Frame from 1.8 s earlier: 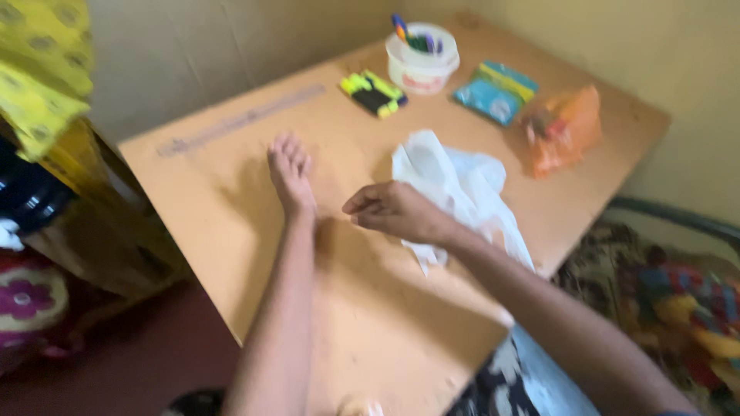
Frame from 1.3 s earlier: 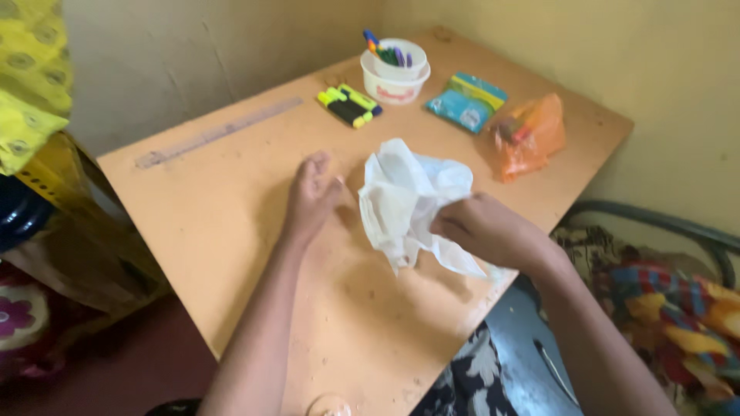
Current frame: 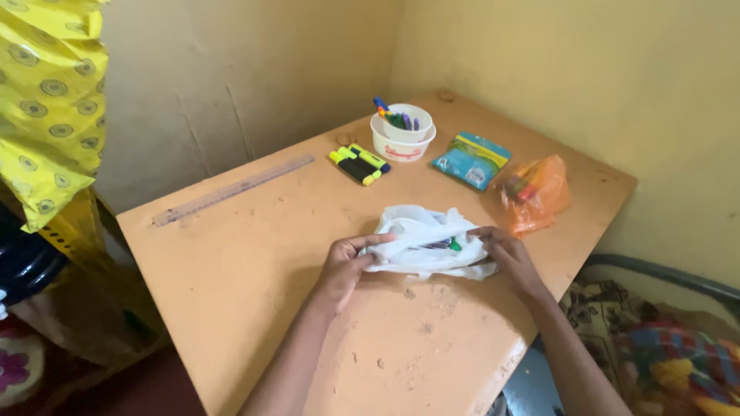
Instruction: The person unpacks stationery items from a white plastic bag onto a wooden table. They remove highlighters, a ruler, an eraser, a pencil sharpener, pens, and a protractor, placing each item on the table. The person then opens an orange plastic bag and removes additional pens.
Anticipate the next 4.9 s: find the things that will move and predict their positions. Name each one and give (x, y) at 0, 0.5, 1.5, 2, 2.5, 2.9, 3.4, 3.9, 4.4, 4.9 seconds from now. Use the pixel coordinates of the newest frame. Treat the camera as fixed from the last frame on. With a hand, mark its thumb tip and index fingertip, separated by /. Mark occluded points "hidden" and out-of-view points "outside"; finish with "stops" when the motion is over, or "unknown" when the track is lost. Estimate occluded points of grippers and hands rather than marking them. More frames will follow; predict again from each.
white plastic bag: (425, 245) (424, 254) (417, 248) (419, 250) (428, 250) (450, 244) (424, 257) (417, 249) (416, 247) (418, 243)
blue and white eraser: hidden hidden hidden hidden (365, 155) (326, 167) stops
left hand: (377, 261)/(392, 238) (379, 256)/(390, 244) (381, 256)/(379, 228) (382, 255)/(378, 226) (378, 255)/(378, 226) (377, 254)/(374, 226) stops
right hand: (479, 250)/(466, 239) (468, 250)/(464, 241) (446, 252)/(446, 243) (442, 256)/(440, 245) (381, 167)/(382, 159) (332, 170)/(344, 171) (346, 168)/(347, 170) (440, 253)/(436, 252) (427, 265)/(427, 258) (427, 268)/(424, 263)

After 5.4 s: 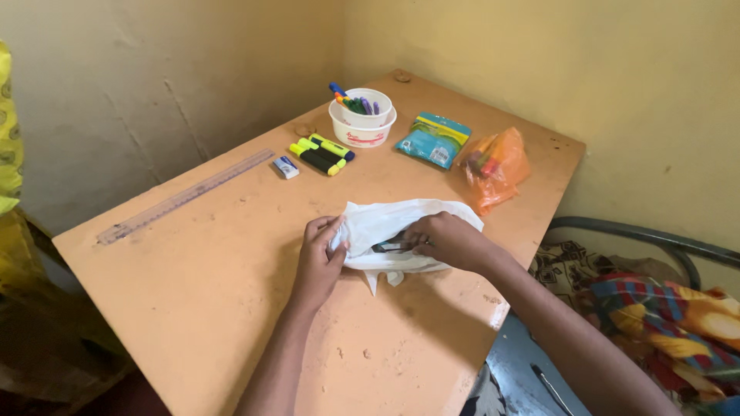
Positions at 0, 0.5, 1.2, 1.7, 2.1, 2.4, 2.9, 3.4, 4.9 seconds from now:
white plastic bag: (393, 237) (394, 235) (399, 252) (426, 238) (393, 250) (404, 249) (401, 251) (405, 253) (433, 251)
metal stapler with blue tips: hidden (400, 255) (302, 159) (266, 177) stops
green pencil sharpener: (414, 249) (414, 249) (414, 249) (414, 249) (414, 249) (414, 249) (414, 249) (427, 260) (321, 214)
left hand: (345, 245)/(344, 218) (348, 247)/(346, 219) (344, 245)/(346, 221) (346, 251)/(345, 218) (342, 243)/(346, 218) (340, 242)/(341, 215) (349, 259)/(371, 232) (355, 261)/(375, 244) (322, 225)/(315, 204)
right hand: (418, 253)/(408, 242) (419, 267)/(400, 252) (307, 174)/(312, 163) (272, 177)/(280, 166) (295, 159)/(289, 158) (382, 206)/(371, 203) (424, 274)/(417, 250) (420, 271)/(417, 254) (371, 246)/(364, 242)

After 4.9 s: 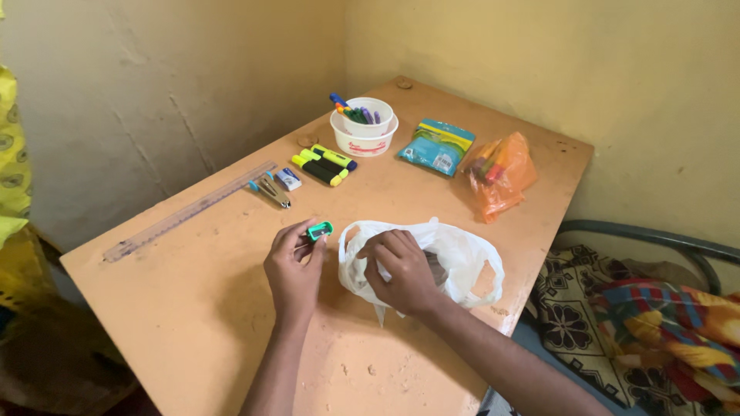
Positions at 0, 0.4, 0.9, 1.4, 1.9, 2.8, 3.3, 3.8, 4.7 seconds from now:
white plastic bag: (434, 263) (425, 265) (433, 255) (423, 250) (404, 261) (402, 247) (390, 247) (393, 249) (400, 252)
green pencil sharpener: (319, 230) (276, 227) (236, 199) (239, 201) stops
left hand: (322, 240)/(314, 219) (282, 231)/(270, 221) (243, 201)/(232, 200) (242, 208)/(231, 205) (267, 140)/(263, 127) (369, 291)/(361, 261) (359, 275)/(353, 251) (353, 274)/(352, 253) (353, 269)/(341, 253)
right hand: (371, 260)/(363, 256) (378, 253)/(373, 248) (384, 248)/(380, 248) (384, 249)/(379, 248) (445, 214)/(439, 211) (391, 275)/(378, 244) (384, 262)/(387, 251) (392, 259)/(395, 249) (372, 272)/(362, 254)

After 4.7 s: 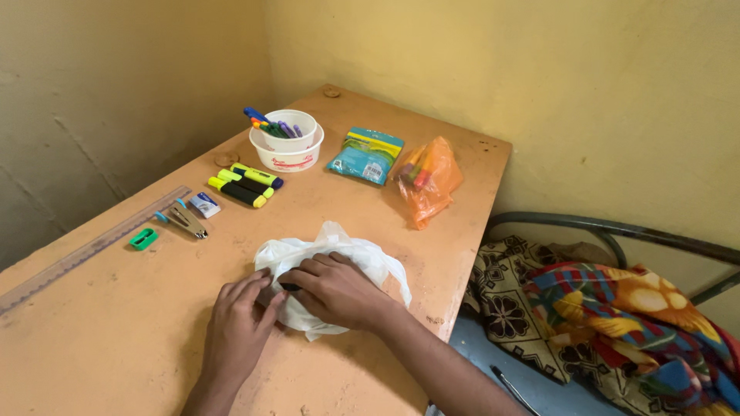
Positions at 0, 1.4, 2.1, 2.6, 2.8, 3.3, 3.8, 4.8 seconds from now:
white plastic bag: (330, 272) (318, 282) (331, 276) (329, 274) (330, 277) (321, 279) (331, 274) (336, 280)
black-capped pen with blue end: (291, 285) (223, 281) (164, 272) (134, 275) (146, 280) (140, 276) (139, 276) (130, 282)
left hand: (280, 297)/(267, 280) (201, 282)/(209, 278) (197, 278)/(197, 267) (162, 277)/(155, 286) (168, 279)/(160, 287) (159, 273)/(158, 286) (159, 271)/(155, 283) (263, 266)/(255, 251)
right hand: (299, 299)/(287, 280) (288, 293)/(279, 277) (290, 299)/(283, 288) (295, 297)/(290, 290) (297, 299)/(293, 291) (328, 253)/(324, 245) (327, 277)/(323, 267) (301, 285)/(293, 269)

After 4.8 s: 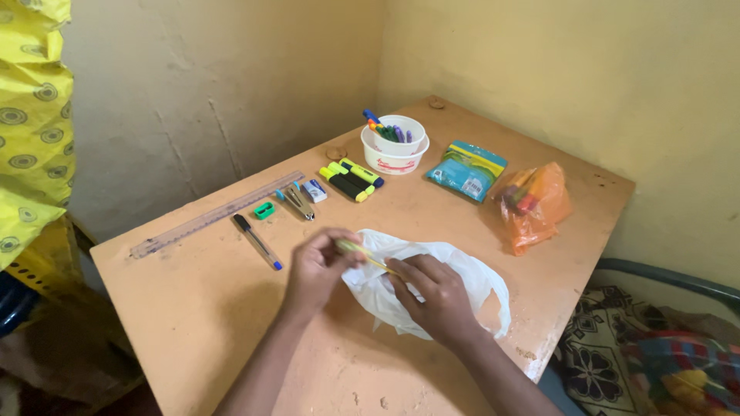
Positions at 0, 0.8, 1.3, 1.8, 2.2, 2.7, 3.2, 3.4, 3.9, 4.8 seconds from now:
white plastic bag: (428, 283) (426, 276) (428, 277) (423, 274) (421, 275) (415, 282) (410, 280) (410, 282) (413, 286) (430, 294)
yellow pen: (370, 258) (357, 255) (238, 231) (243, 238) (244, 239) (257, 237) stops
red-capped pen: hidden hidden hidden hidden hidden hidden (399, 271) (406, 279) (415, 267) (415, 261)
left hand: (360, 254)/(355, 238) (354, 241)/(355, 229) (247, 232)/(243, 229) (249, 236)/(240, 247) (252, 235)/(242, 243) (265, 228)/(258, 218) (330, 243)/(332, 231) (327, 242)/(328, 231) (367, 275)/(362, 246) (373, 271)/(374, 256)
right hand: (393, 279)/(390, 262) (374, 303)/(374, 268) (391, 285)/(382, 270) (389, 286)/(379, 275) (390, 287)/(380, 277) (434, 264)/(430, 262) (409, 280)/(408, 271) (414, 287)/(412, 275) (416, 285)/(414, 269) (398, 280)/(397, 258)

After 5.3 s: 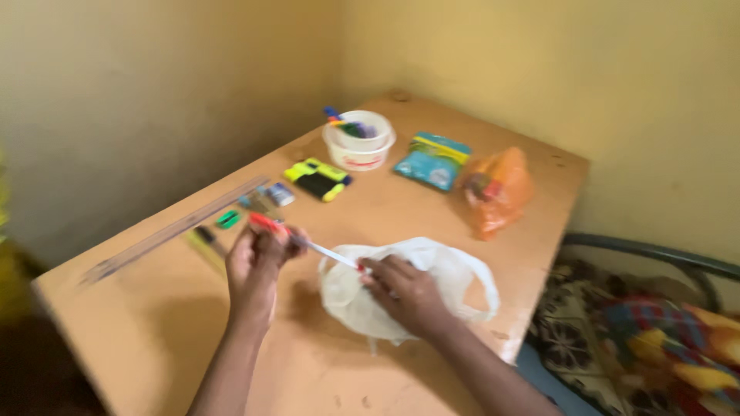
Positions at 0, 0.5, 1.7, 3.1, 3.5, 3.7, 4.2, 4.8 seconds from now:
white plastic bag: (399, 287) (405, 284) (394, 287) (387, 268) (389, 264) (388, 264) (396, 263) (390, 261)
red-capped pen: (310, 244) (185, 269) (198, 278) stops
green pen: hidden hidden (381, 277) (375, 256) (374, 261) (379, 261) (326, 254) (185, 272)
left hand: (280, 237)/(282, 235) (184, 250)/(170, 237) (212, 232)/(208, 226) (342, 284)/(346, 261) (350, 281)/(348, 255) (360, 276)/(352, 264) (315, 246)/(305, 235) (176, 260)/(164, 261)
right hand: (365, 281)/(362, 264) (372, 278)/(361, 265) (409, 264)/(398, 267) (403, 273)/(399, 263) (382, 270)/(382, 253) (380, 269)/(380, 252) (377, 287)/(367, 258) (379, 277)/(366, 260)

